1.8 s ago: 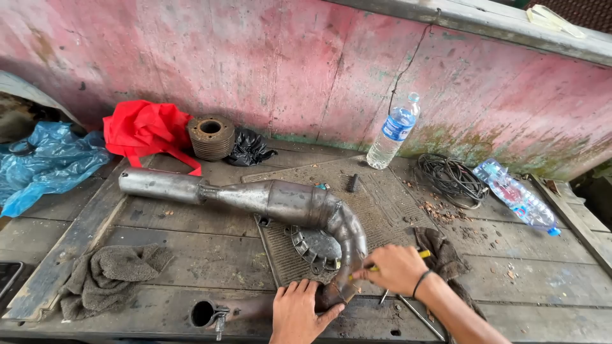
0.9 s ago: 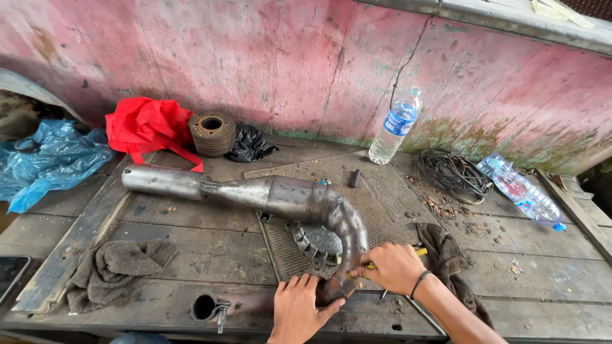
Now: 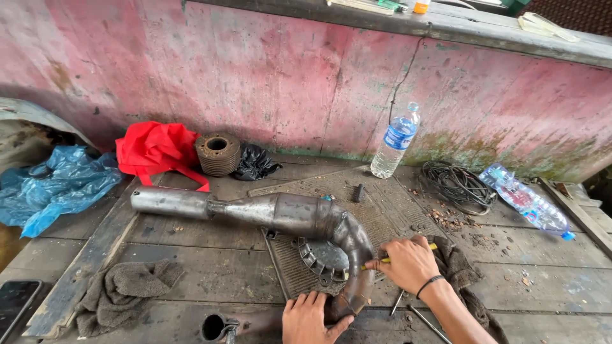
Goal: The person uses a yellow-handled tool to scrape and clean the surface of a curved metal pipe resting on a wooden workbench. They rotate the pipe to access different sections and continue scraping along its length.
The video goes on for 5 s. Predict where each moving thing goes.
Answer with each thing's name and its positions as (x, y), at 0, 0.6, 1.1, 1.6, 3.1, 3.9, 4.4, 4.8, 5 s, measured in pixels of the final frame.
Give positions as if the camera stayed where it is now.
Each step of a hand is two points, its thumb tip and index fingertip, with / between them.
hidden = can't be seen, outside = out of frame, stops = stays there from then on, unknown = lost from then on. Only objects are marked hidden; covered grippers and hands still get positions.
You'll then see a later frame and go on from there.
yellow-handled wire brush: (397, 258) (388, 253) (403, 248) (401, 261) (392, 274) (401, 257) (399, 275) (409, 264) (408, 264)
right hand: (362, 267)/(386, 258) (362, 276)/(367, 265) (370, 270)/(382, 254) (365, 286)/(380, 273) (367, 291)/(372, 278) (371, 272)/(386, 266) (365, 292)/(384, 279) (375, 277)/(392, 266) (373, 277)/(391, 269)

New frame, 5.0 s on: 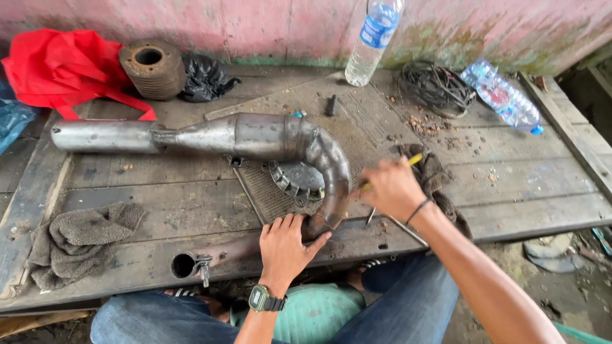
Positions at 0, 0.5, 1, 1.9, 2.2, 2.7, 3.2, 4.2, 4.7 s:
yellow-handled wire brush: (384, 178) (385, 186) (368, 194) (373, 217) (377, 218) (372, 216) (369, 219) (372, 220) (369, 228)
right hand: (348, 194)/(367, 184) (350, 209)/(366, 192) (336, 219)/(355, 206) (350, 205)/(356, 218) (355, 207)/(360, 216) (357, 203)/(357, 213) (355, 205)/(353, 220) (353, 207)/(359, 227) (349, 214)/(355, 226)

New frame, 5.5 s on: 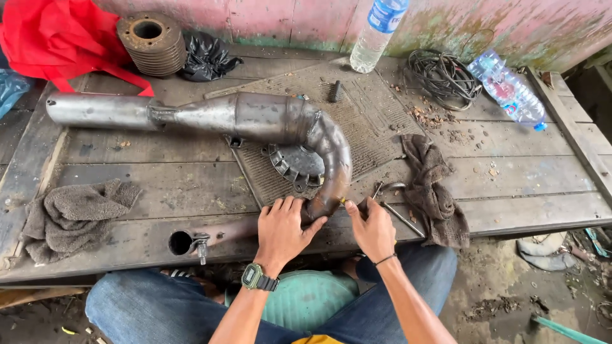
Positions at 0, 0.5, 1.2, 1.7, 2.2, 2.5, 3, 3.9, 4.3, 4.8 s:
yellow-handled wire brush: (367, 217) (359, 203) (373, 217) (369, 208) (350, 226) (350, 225) (355, 216) (384, 173) (377, 157) (368, 180)
right hand: (348, 205)/(358, 220) (333, 187)/(350, 206) (351, 200)/(362, 216) (349, 188)/(357, 206) (358, 194)/(348, 213) (356, 194)/(348, 212) (361, 181)/(343, 194) (356, 171)/(363, 173) (343, 186)/(358, 177) (342, 184)/(343, 170)

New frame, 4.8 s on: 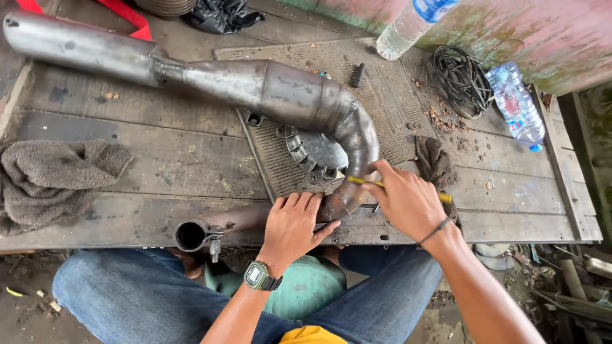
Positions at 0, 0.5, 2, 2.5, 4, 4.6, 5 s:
yellow-handled wire brush: (398, 189) (404, 213) (384, 231) (351, 212) (345, 210) (346, 212) (340, 208)
left hand: (333, 224)/(320, 195) (340, 227)/(338, 202) (326, 222)/(312, 195) (331, 224)/(301, 202) (330, 224)/(301, 198) (330, 223)/(300, 198) (327, 226)/(305, 199)
right hand: (370, 189)/(371, 173) (394, 209)/(397, 194) (389, 244)/(388, 214) (363, 228)/(344, 196) (363, 216)/(339, 197) (360, 218)/(339, 197) (358, 225)/(338, 208)

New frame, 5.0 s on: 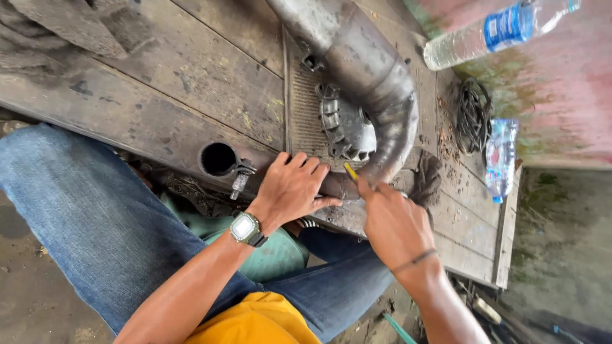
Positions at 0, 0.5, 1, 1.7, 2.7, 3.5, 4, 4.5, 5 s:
yellow-handled wire brush: (365, 193) (366, 193) (371, 211) (365, 190) (378, 189) (363, 186) (374, 204) (383, 205) (396, 178)
right hand: (379, 216)/(361, 192) (383, 215)/(363, 189) (393, 231)/(368, 198) (383, 211)/(364, 182) (391, 212)/(369, 184) (378, 206)/(359, 188) (393, 219)/(368, 189) (382, 214)/(377, 200) (361, 182)/(378, 184)

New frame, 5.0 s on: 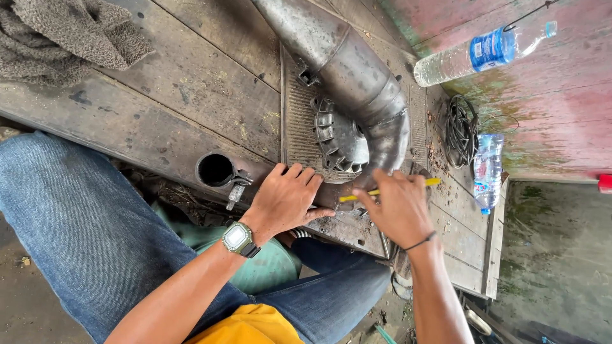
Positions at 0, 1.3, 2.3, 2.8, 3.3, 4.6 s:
right hand: (354, 194)/(370, 196) (360, 191)/(373, 191) (353, 198)/(365, 189) (350, 192)/(362, 183) (346, 190)/(360, 183) (348, 198)/(358, 187)

